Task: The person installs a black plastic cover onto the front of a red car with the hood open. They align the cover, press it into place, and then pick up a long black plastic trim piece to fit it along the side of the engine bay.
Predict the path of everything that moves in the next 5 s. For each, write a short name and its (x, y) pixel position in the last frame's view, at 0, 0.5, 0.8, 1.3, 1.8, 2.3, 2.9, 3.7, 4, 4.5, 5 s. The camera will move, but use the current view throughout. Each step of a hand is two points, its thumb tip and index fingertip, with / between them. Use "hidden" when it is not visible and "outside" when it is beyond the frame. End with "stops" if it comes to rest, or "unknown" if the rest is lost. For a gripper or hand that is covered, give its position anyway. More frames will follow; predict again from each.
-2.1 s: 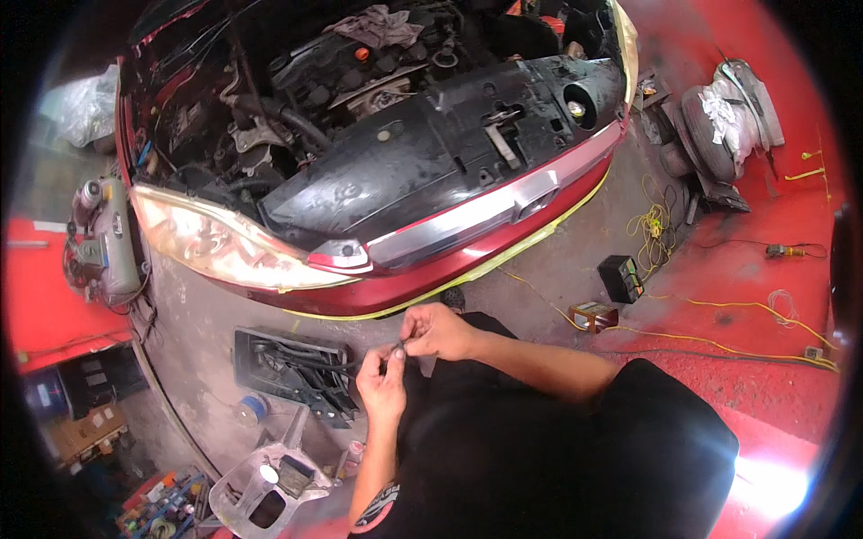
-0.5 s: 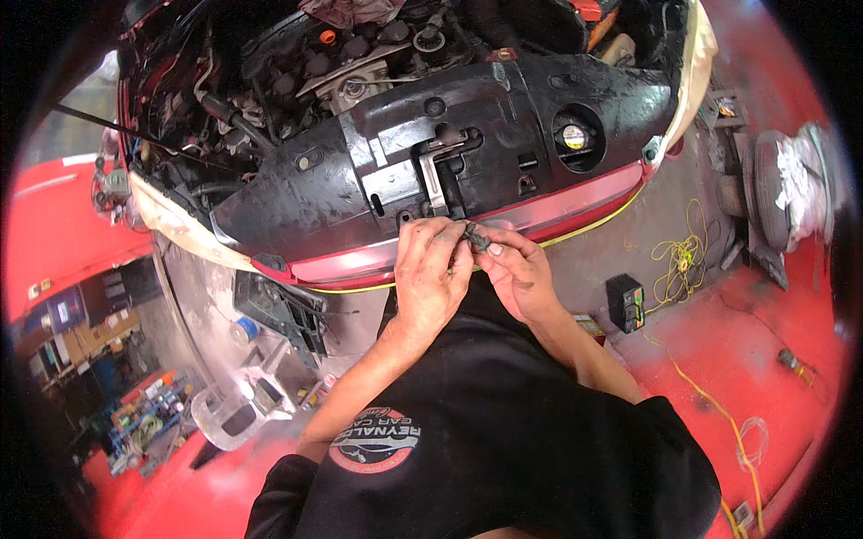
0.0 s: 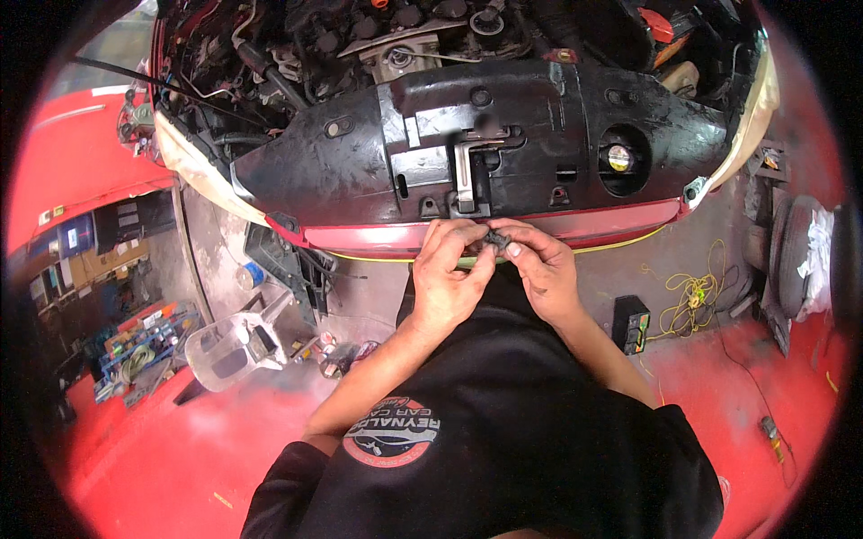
small black plastic push clip: (491, 239) (438, 241) (418, 217) hidden hidden hidden hidden hidden hidden hidden hidden
small black plastic push clip: (502, 243) (460, 254) (462, 260) (464, 259) (464, 259) (479, 247) (481, 244) (562, 198) (551, 196) (550, 200) (563, 199)
left hand: (485, 248)/(482, 233) (435, 249)/(429, 241) (417, 220)/(416, 211) (426, 211)/(424, 204) (420, 213)/(418, 208) (416, 223)/(424, 201) (420, 226)/(424, 212) (422, 215)/(429, 193) (433, 215)/(437, 195) (444, 218)/(443, 198) (448, 217)/(444, 200)
right hand: (508, 250)/(498, 234) (469, 260)/(459, 250) (461, 273)/(466, 253) (461, 271)/(465, 251) (459, 269)/(464, 252) (474, 261)/(477, 243) (474, 257)/(478, 240) (568, 209)/(570, 199) (574, 208)/(572, 194) (579, 196)/(586, 193) (587, 197)/(594, 197)

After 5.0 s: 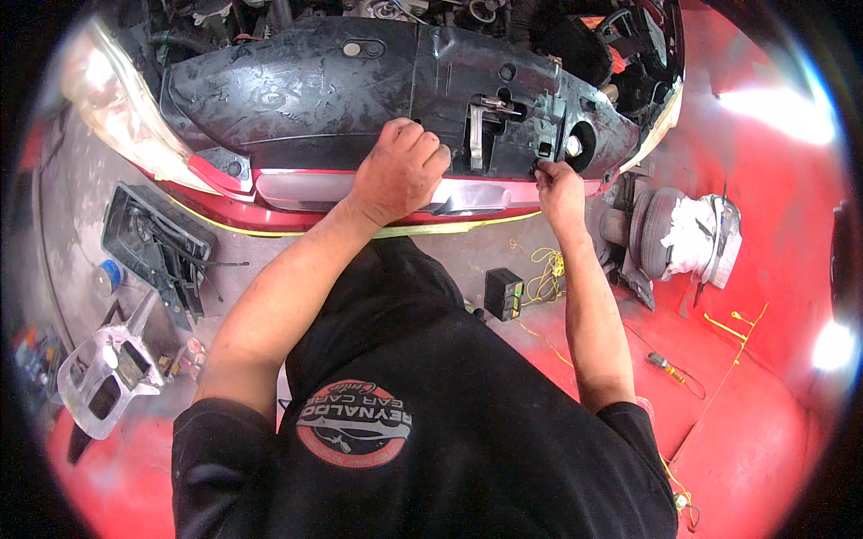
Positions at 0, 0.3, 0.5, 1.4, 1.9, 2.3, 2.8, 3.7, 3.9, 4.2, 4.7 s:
left hand: (435, 174)/(442, 155) (431, 173)/(441, 153) (432, 172)/(441, 155) (408, 195)/(422, 178) (330, 48)/(308, 11) (336, 43)/(296, 21) (318, 244)/(289, 232) (424, 173)/(422, 162) (431, 183)/(425, 175) (433, 174)/(431, 164) (344, 136)/(339, 103)
right hand: (538, 172)/(541, 172) (540, 163)/(564, 159) (530, 168)/(562, 159) (528, 162)/(533, 153) (591, 124)/(599, 97) (598, 111)/(605, 87) (584, 92)/(586, 83) (498, 240)/(503, 222) (486, 251)/(488, 239) (477, 230)/(479, 217) (433, 178)/(435, 162)

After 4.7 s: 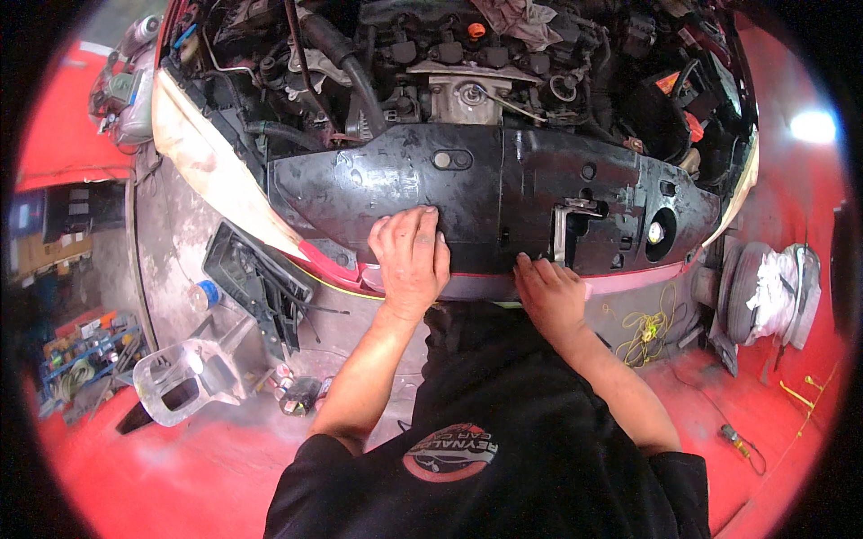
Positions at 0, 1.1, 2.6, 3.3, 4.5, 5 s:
small black plastic push clip: hidden hidden (493, 258) (467, 264) (471, 255) hidden
left hand: (440, 237)/(434, 210) (436, 251)/(431, 227) (449, 247)/(447, 226) (492, 269)/(477, 260) (494, 255)/(480, 272) (507, 272)/(503, 269)
right hand: (521, 272)/(523, 259) (502, 295)/(509, 291) (508, 287)/(511, 263) (664, 193)/(665, 170) (657, 181)/(663, 177) (659, 180)/(666, 178)

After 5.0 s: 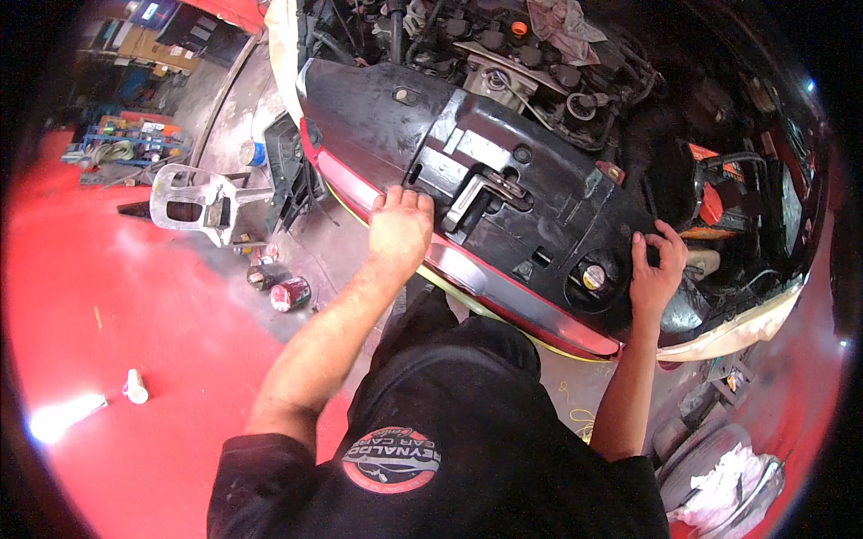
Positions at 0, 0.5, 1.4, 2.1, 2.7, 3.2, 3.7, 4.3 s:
left hand: (421, 218)/(419, 213) (419, 224)/(421, 214) (399, 242)/(406, 227) (437, 82)/(429, 77) (426, 86)/(422, 72) (415, 91)/(415, 78) (415, 90)/(412, 78) (382, 162)/(397, 143)
right hand: (639, 237)/(649, 240) (644, 238)/(655, 237) (426, 222)/(440, 211) (440, 230)/(448, 216) (435, 245)/(432, 218) (423, 253)/(419, 230) (402, 273)/(411, 266) (410, 205)/(420, 202)

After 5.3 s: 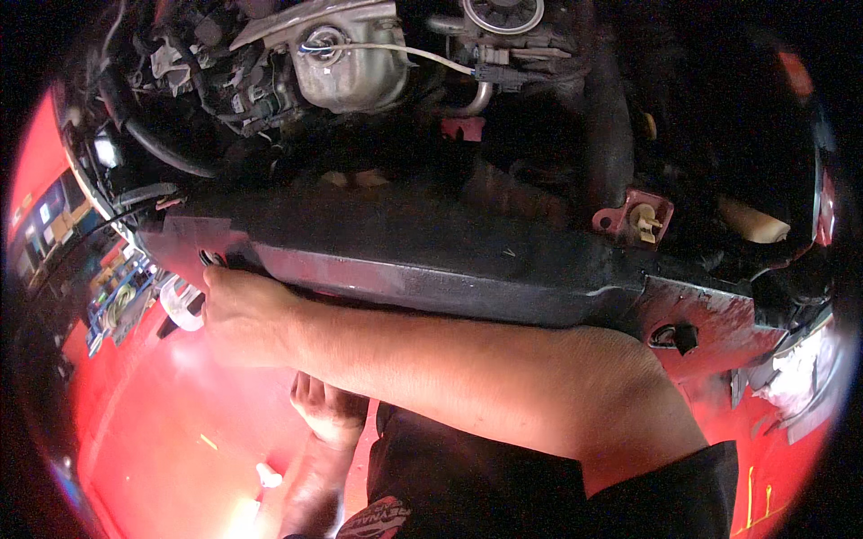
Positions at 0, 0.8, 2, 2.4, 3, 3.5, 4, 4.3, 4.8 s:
small black plastic push clip: hidden hidden hidden hidden hidden hidden (320, 364) (311, 353) (330, 382)
small black plastic push clip: (216, 261) (221, 257) hidden hidden hidden hidden (213, 253) (255, 311) (328, 391)
left hand: (354, 371)/(339, 358) (343, 357)/(351, 350) (346, 366)/(327, 355) (328, 348)/(308, 337) (338, 353)/(328, 357) (344, 347)/(329, 350) (322, 368)/(319, 365) (308, 365)/(304, 359) (331, 383)/(318, 382)
right hand: (252, 330)/(256, 320) (248, 326)/(249, 314) (250, 327)/(254, 314) (236, 326)/(239, 315) (234, 323)/(239, 313) (237, 324)/(243, 316) (246, 337)/(246, 328) (224, 330)/(225, 312) (326, 402)/(323, 375)

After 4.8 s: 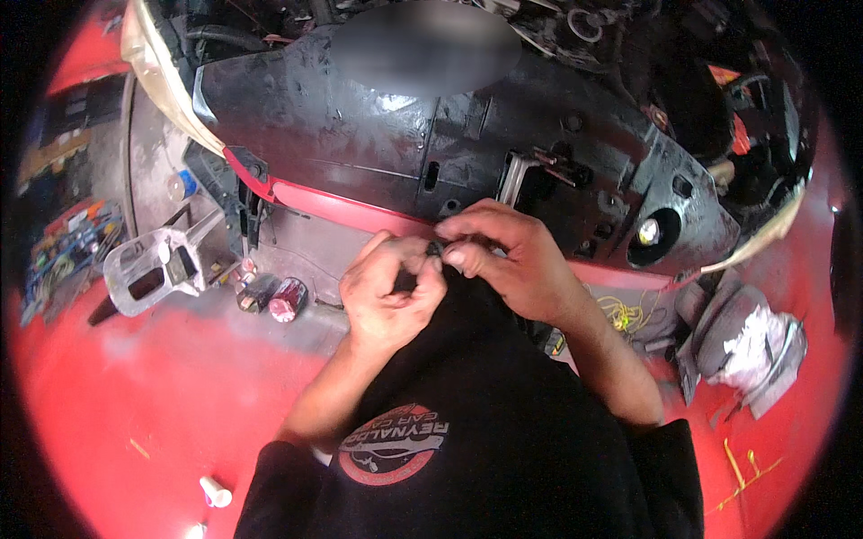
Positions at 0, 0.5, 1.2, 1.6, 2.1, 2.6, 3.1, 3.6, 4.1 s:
small black plastic push clip: (433, 251) (458, 252) (436, 240) (442, 245) (454, 257) (475, 249) stops
small black plastic push clip: (444, 248) (467, 251) (455, 237) (449, 243) (448, 247) (435, 213) hidden hidden hidden
left hand: (426, 259)/(421, 248) (449, 258)/(450, 239) (430, 244)/(429, 227) (432, 251)/(428, 237) (438, 251)/(437, 242) (422, 218)/(424, 207) (435, 211)/(442, 200) (433, 209)/(437, 198) (430, 201)/(407, 188)
right hand: (448, 254)/(443, 227) (471, 260)/(471, 240) (454, 245)/(447, 225) (457, 248)/(449, 232) (467, 262)/(466, 236) (474, 255)/(478, 244) (479, 256)/(485, 247) (474, 253)/(480, 246) (473, 255)/(478, 248)

